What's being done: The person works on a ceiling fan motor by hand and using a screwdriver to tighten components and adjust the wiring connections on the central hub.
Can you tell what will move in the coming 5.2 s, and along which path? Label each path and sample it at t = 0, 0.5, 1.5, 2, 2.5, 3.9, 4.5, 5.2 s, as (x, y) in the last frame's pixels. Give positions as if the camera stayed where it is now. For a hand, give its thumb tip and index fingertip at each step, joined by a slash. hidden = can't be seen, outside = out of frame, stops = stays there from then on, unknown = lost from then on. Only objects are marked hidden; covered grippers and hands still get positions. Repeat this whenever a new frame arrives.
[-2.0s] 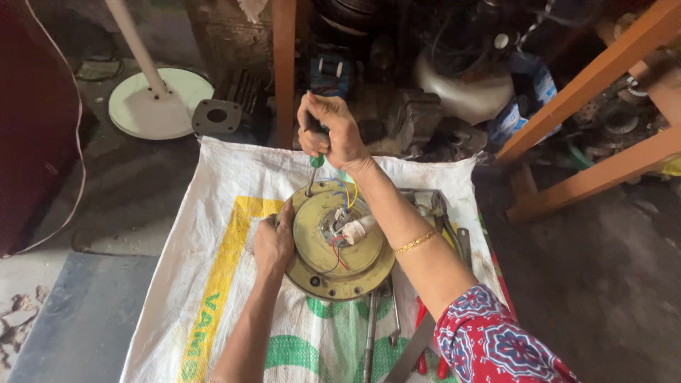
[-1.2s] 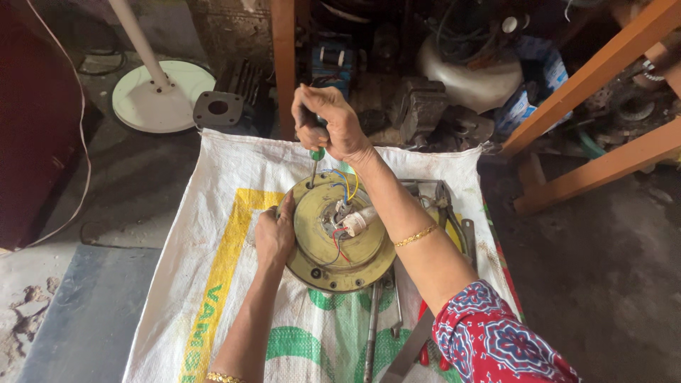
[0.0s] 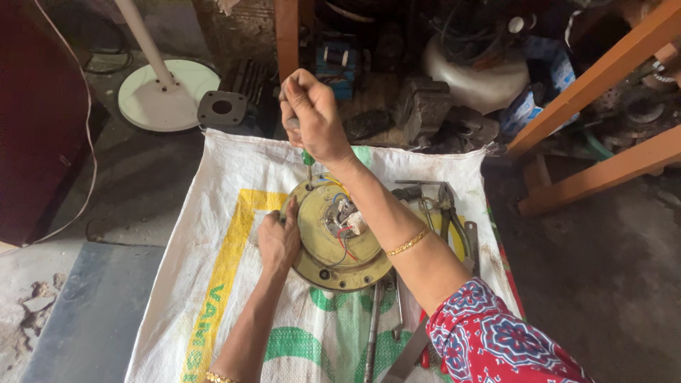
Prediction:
round olive-yellow ceiling fan motor: (343, 231) (341, 230) (334, 228) (344, 229) (341, 228) (351, 247) (351, 247) (344, 239)
green-handled screwdriver: (308, 156) (317, 153) (377, 152) (414, 202) (457, 260) (413, 254) (416, 270) (403, 267)
left hand: (293, 199)/(285, 223) (292, 199)/(285, 224) (283, 197)/(264, 212) (279, 206)/(273, 221) (284, 252)/(271, 254) (388, 248)/(386, 241) (391, 255)/(388, 246) (377, 284)/(358, 235)
right hand: (294, 80)/(290, 104) (322, 72)/(319, 97) (440, 73)/(430, 98) (386, 234)/(396, 225) (483, 175)/(473, 187) (461, 190)/(408, 194) (401, 225)/(389, 225) (407, 206)/(383, 226)

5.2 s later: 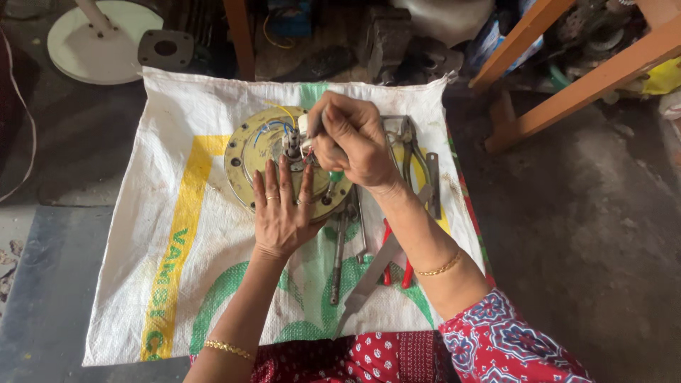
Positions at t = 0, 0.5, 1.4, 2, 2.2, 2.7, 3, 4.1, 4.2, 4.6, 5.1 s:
green-handled screwdriver: (335, 176) (323, 165) (328, 171) (319, 171) (322, 176) (382, 185) hidden hidden hidden hidden hidden
left hand: (333, 213)/(308, 163) (331, 211)/(303, 162) (330, 210)/(303, 162) (325, 211)/(302, 162) (326, 214)/(303, 163) (294, 157)/(273, 125) (318, 125)/(297, 124) (313, 99)/(293, 120) (312, 106)/(294, 124) (315, 104)/(291, 126) (293, 87)/(290, 120)
right hand: (333, 111)/(315, 137) (336, 94)/(326, 117) (329, 100)/(318, 124) (324, 103)/(315, 125) (335, 93)/(325, 115) (402, 119)/(398, 128) (362, 144)/(373, 141) (345, 144)/(352, 137) (346, 144)/(354, 136) (347, 145)/(352, 140) (345, 131)/(346, 136)

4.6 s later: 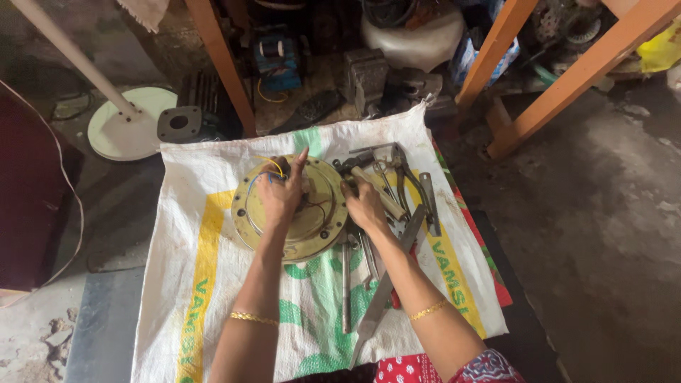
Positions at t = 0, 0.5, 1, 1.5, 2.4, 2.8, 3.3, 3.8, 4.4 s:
left hand: (303, 155)/(287, 177) (281, 145)/(284, 173) (300, 125)/(288, 148) (302, 126)/(291, 156) (308, 132)/(296, 161) (318, 142)/(301, 171) (309, 134)/(296, 164) (310, 142)/(300, 168) (319, 170)/(301, 171)
right hand: (343, 184)/(349, 177) (339, 172)/(343, 175) (355, 209)/(325, 219) (423, 213)/(390, 216) (359, 188)/(326, 196) (426, 217)/(378, 239) (461, 182)/(411, 199) (459, 186)/(412, 204) (399, 171)/(371, 191)

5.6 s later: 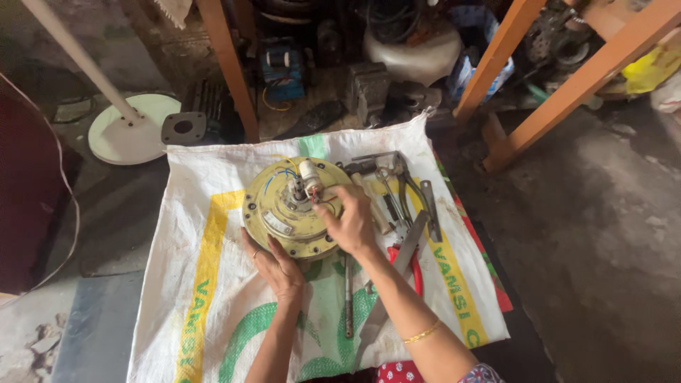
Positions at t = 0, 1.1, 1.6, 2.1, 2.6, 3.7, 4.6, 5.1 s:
green-handled screwdriver: (363, 236) (363, 236) (363, 236) hidden hidden (326, 228) (327, 208) (312, 205)
right hand: (316, 205)/(329, 195) (321, 216)/(325, 222) (286, 227)/(298, 200) (304, 215)/(306, 203) (373, 190)/(379, 182) (321, 236)/(324, 224) (320, 213)/(329, 203) (299, 208)/(309, 203)

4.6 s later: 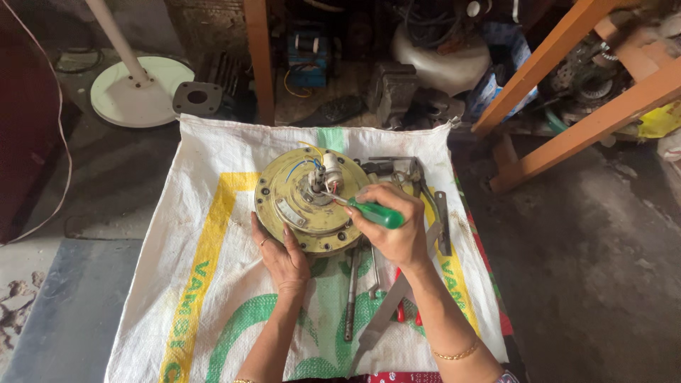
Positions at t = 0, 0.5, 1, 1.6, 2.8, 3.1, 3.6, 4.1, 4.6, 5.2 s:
green-handled screwdriver: (355, 204) (341, 199) (333, 214) (344, 199) (336, 219) (330, 217) (343, 208) (379, 113) (353, 178) (397, 156)
right hand: (350, 209)/(361, 200) (330, 200)/(341, 196) (326, 212)/(343, 219) (339, 203)/(352, 198) (330, 222)/(344, 217) (321, 218)/(337, 221) (336, 211)/(352, 207) (375, 129)/(378, 123) (362, 193)/(368, 184) (425, 128)/(404, 137)

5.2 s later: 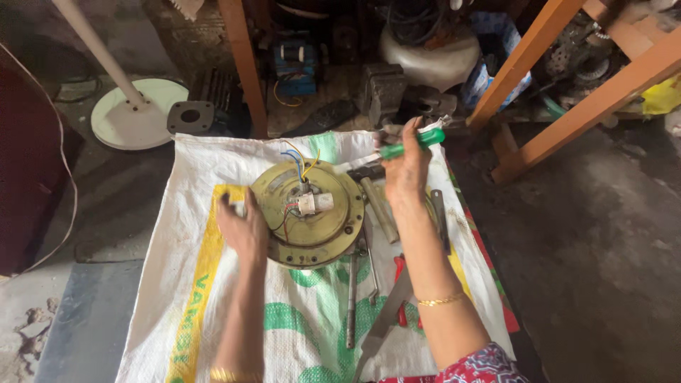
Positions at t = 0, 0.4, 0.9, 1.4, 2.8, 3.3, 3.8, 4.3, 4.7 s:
round olive-yellow ceiling fan motor: (305, 213) (303, 211) (295, 215) (298, 214) (302, 212) (302, 214) (302, 212) (305, 206) (309, 199)
green-handled screwdriver: (385, 153) (373, 179) (362, 192) (344, 189) (357, 210) (367, 213) (372, 214) (370, 225) (390, 197)
left hand: (249, 190)/(223, 192) (246, 211)/(244, 209) (258, 175)/(260, 176) (260, 173)/(260, 175) (260, 174)/(258, 175) (261, 174)/(258, 175) (260, 173)/(256, 175) (252, 176)/(246, 180) (252, 179)/(245, 186)
right hand: (410, 123)/(392, 134) (392, 162)/(384, 166) (368, 172)/(363, 182) (338, 175)/(338, 185) (347, 206)/(345, 206) (379, 205)/(371, 208) (380, 207)/(378, 206) (367, 235)/(368, 215) (384, 192)/(408, 166)

